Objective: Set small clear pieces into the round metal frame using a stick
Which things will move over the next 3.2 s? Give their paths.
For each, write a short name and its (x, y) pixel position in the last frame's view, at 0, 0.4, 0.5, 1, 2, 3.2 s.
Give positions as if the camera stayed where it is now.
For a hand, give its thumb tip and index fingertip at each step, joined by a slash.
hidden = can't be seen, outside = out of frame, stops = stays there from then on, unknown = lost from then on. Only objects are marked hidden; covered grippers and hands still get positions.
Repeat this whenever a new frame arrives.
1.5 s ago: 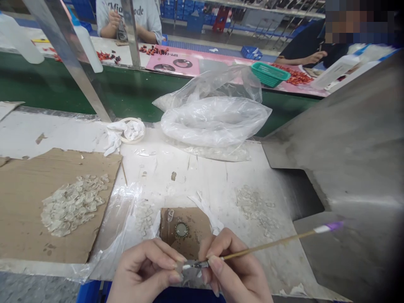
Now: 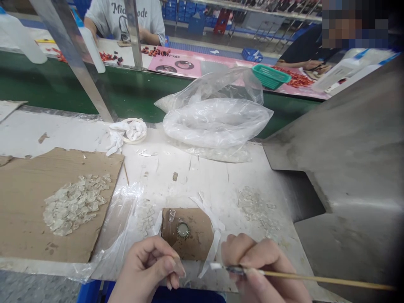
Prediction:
thin wooden brush with purple end: hidden (359, 276) (313, 257) (259, 213) (245, 264) (229, 262)
small clear plastic piece: (179, 269) hidden hidden hidden (199, 273) (189, 272)
small clear plastic insert: hidden hidden hidden (249, 198) (208, 282) (192, 272)

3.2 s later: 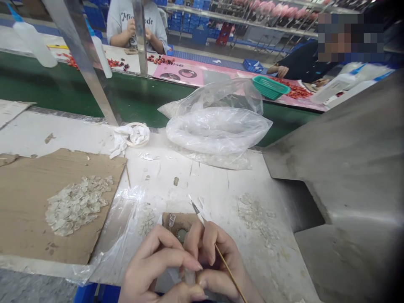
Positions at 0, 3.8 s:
thin wooden brush with purple end: (227, 268) (245, 240)
right hand: (198, 284)/(215, 262) (222, 234)/(220, 261)

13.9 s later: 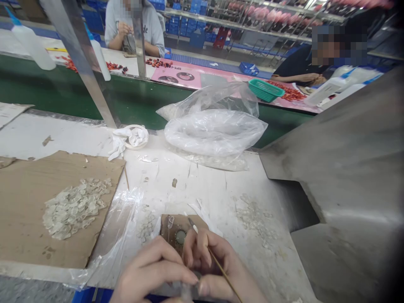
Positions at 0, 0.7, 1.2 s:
thin wooden brush with purple end: (225, 274) (238, 255) (258, 255)
right hand: (201, 293)/(213, 266) (211, 222)/(198, 242) (193, 237)/(187, 241)

